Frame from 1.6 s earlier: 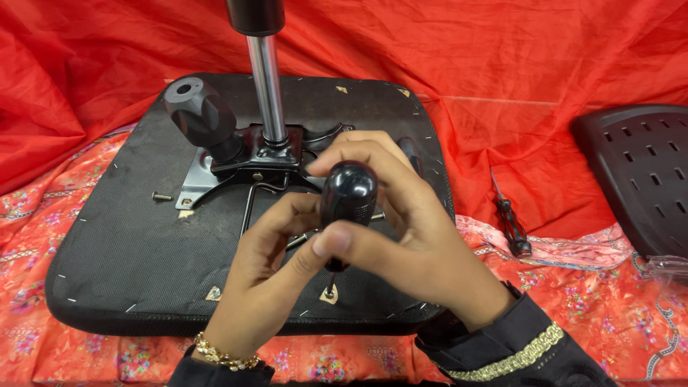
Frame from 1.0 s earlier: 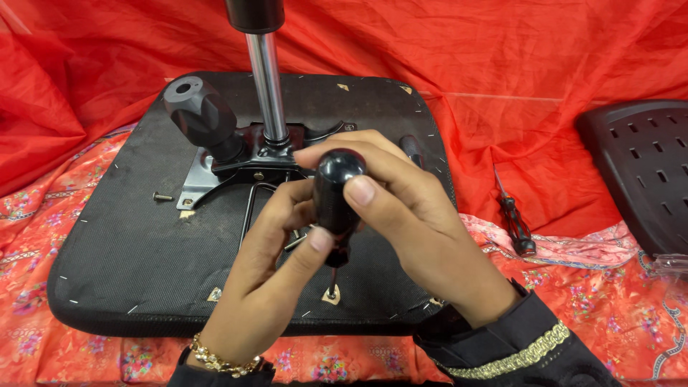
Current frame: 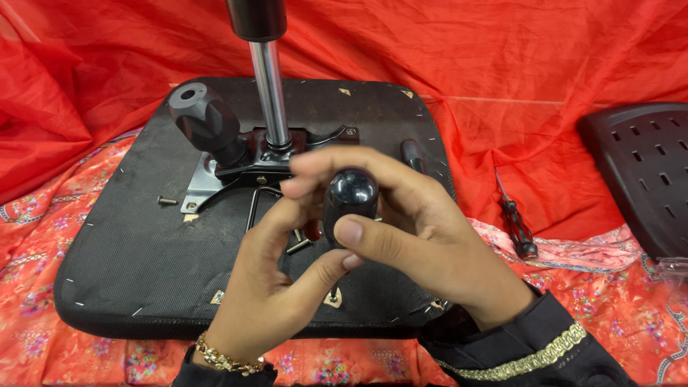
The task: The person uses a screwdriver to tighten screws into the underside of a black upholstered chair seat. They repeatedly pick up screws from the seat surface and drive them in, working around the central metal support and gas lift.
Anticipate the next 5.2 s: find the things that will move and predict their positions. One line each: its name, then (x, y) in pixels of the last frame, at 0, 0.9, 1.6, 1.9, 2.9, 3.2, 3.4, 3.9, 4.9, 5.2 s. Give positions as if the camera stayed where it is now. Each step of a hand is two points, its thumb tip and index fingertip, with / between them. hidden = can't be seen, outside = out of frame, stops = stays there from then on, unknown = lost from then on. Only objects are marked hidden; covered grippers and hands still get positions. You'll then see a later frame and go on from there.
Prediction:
large black-handled Phillips screwdriver: (348, 215) (359, 215) (342, 206) (347, 205) (351, 199) (358, 206) (351, 196) (346, 200) (352, 197) (343, 197)
left hand: (353, 261)/(340, 202) (374, 259)/(353, 201) (347, 249)/(334, 194) (358, 245)/(349, 230) (365, 262)/(357, 211) (365, 250)/(359, 223) (362, 238)/(353, 207) (350, 241)/(350, 202) (353, 240)/(335, 202) (366, 247)/(344, 203)
right hand: (339, 232)/(324, 177) (303, 233)/(347, 182) (341, 207)/(331, 162) (303, 222)/(335, 169) (315, 220)/(333, 170) (353, 202)/(335, 164) (347, 191)/(331, 151) (354, 185)/(327, 160) (335, 217)/(333, 149) (317, 214)/(332, 162)

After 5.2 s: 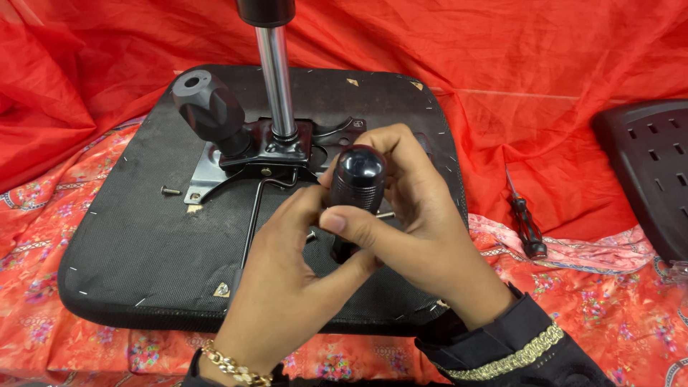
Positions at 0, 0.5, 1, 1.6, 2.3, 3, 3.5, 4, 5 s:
large black-handled Phillips screwdriver: (355, 196) (343, 188) (355, 187) (350, 193) (361, 195) (359, 193) (364, 200) (372, 193) (360, 183)
left hand: (377, 248)/(355, 201) (365, 245)/(354, 204) (366, 240)/(338, 178) (363, 241)/(354, 201) (362, 239)/(361, 213) (354, 231)/(356, 202) (371, 251)/(360, 231) (372, 243)/(358, 206) (376, 244)/(356, 202)
right hand: (328, 213)/(344, 159) (320, 206)/(333, 153) (330, 198)/(338, 154) (331, 209)/(349, 154) (323, 201)/(354, 143) (344, 193)/(329, 126) (313, 216)/(347, 158) (322, 199)/(355, 160) (342, 190)/(350, 136)

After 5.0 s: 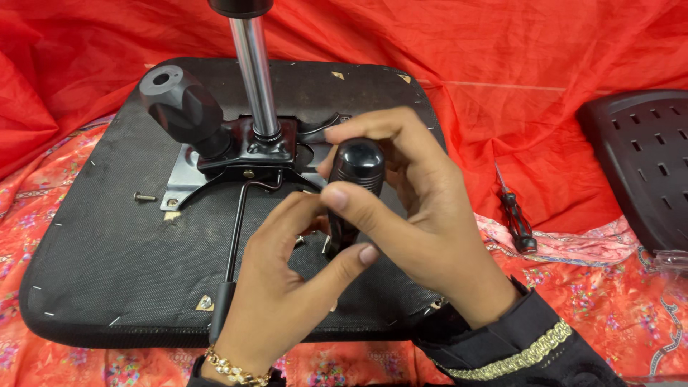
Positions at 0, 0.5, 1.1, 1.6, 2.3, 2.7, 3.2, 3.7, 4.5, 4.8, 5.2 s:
large black-handled Phillips screwdriver: (353, 188) (348, 195) (340, 210) (357, 208) (348, 193) (335, 210) (319, 216) (327, 201) (347, 206) (345, 228) (349, 228)
silver screw: hidden (331, 303) (330, 307) (329, 311) (329, 312) (329, 313) (331, 316) (331, 320) (332, 323) (333, 318) (333, 311)
left hand: (371, 251)/(349, 207) (347, 243)/(345, 190) (363, 252)/(341, 211) (360, 249)/(346, 192) (362, 245)/(334, 192) (353, 242)/(344, 207) (347, 237)/(329, 192) (342, 227)/(319, 181) (352, 237)/(345, 180) (354, 286)/(339, 223) (321, 316)/(325, 295)
right hand: (334, 198)/(342, 137) (348, 195)/(335, 147) (337, 197)/(322, 153) (360, 185)/(335, 142) (314, 193)/(331, 153) (341, 184)/(322, 155) (329, 193)/(326, 152) (313, 210)/(333, 148) (301, 231)/(325, 138) (331, 194)/(303, 146) (368, 198)/(321, 153)

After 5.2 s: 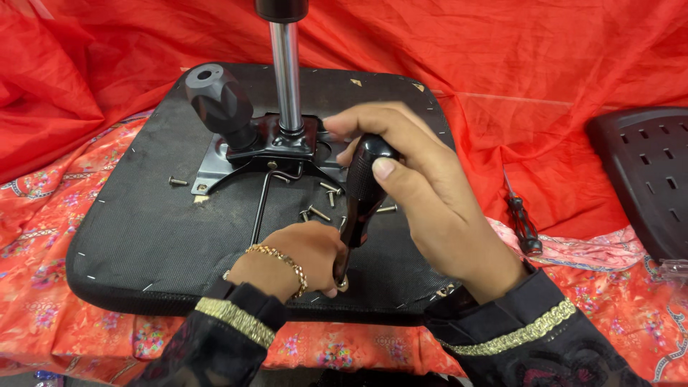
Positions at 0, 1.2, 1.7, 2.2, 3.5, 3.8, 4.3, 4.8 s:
large black-handled Phillips screwdriver: (362, 197) (357, 197) (365, 188) (366, 188) (377, 184) (368, 191) (372, 198) (383, 194)
left hand: (330, 298)/(333, 279) (335, 287)/(347, 281) (377, 235)/(384, 180) (382, 220)/(376, 172) (384, 235)/(374, 204) (384, 237)/(369, 178) (389, 233)/(378, 181) (388, 240)/(372, 193)
right hand: (380, 172)/(343, 132) (346, 174)/(344, 125) (370, 161)/(352, 126) (382, 171)/(349, 129) (356, 189)/(348, 159) (361, 188)/(347, 153) (377, 191)/(355, 166) (347, 191)/(359, 162)

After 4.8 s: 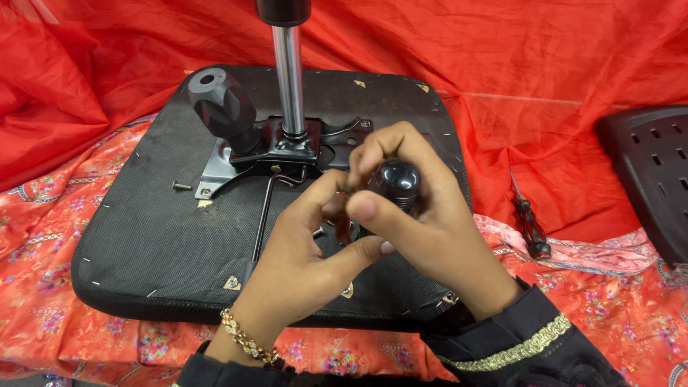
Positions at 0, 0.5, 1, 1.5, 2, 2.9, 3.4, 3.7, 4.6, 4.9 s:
large black-handled Phillips screwdriver: (388, 199) (370, 195) (368, 193) (376, 182) (358, 184) (356, 184) (378, 182) (369, 192) (368, 183) (367, 187)
left hand: (393, 246)/(377, 197) (390, 244)/(372, 201) (383, 227)/(373, 191) (380, 229)/(366, 189) (382, 234)/(365, 202) (377, 227)/(350, 188) (388, 232)/(355, 189) (376, 232)/(365, 203) (371, 236)/(356, 199) (378, 231)/(363, 194)
right hand: (352, 197)/(363, 167) (344, 206)/(367, 173) (371, 163)/(344, 135) (354, 173)/(371, 128) (343, 187)/(363, 150) (339, 182)/(334, 139) (329, 170)/(376, 148) (383, 150)/(349, 134) (323, 182)/(369, 159) (354, 184)/(341, 163)

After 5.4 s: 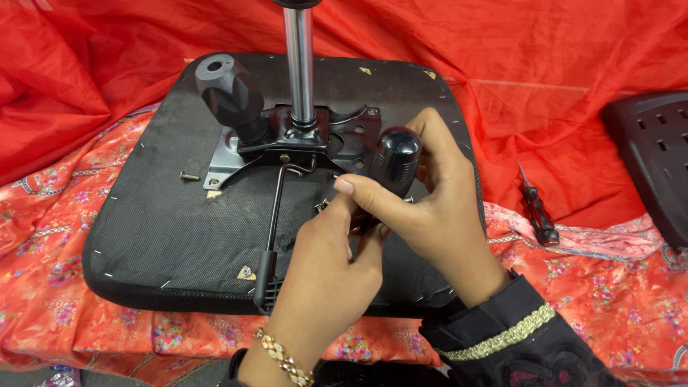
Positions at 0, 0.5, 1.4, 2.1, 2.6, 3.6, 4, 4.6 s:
large black-handled Phillips screwdriver: (388, 177) (424, 174) (545, 145) (542, 146) (545, 146) (564, 151) (551, 164) (548, 166)
silver screw: hidden hidden hidden (323, 206) (360, 192) (458, 288) (460, 282) (459, 282)
left hand: (384, 226)/(380, 205) (372, 218)/(370, 187) (355, 220)/(352, 191) (333, 208)/(314, 197) (368, 193)/(364, 175) (455, 293)/(463, 286) (463, 291)/(459, 281) (462, 293)/(456, 280)
right hand: (346, 182)/(393, 156) (391, 194)/(425, 138) (553, 126)/(564, 114) (551, 128)/(555, 113) (551, 131)/(559, 112) (563, 138)/(561, 119) (538, 163)/(542, 131) (524, 180)/(537, 130)

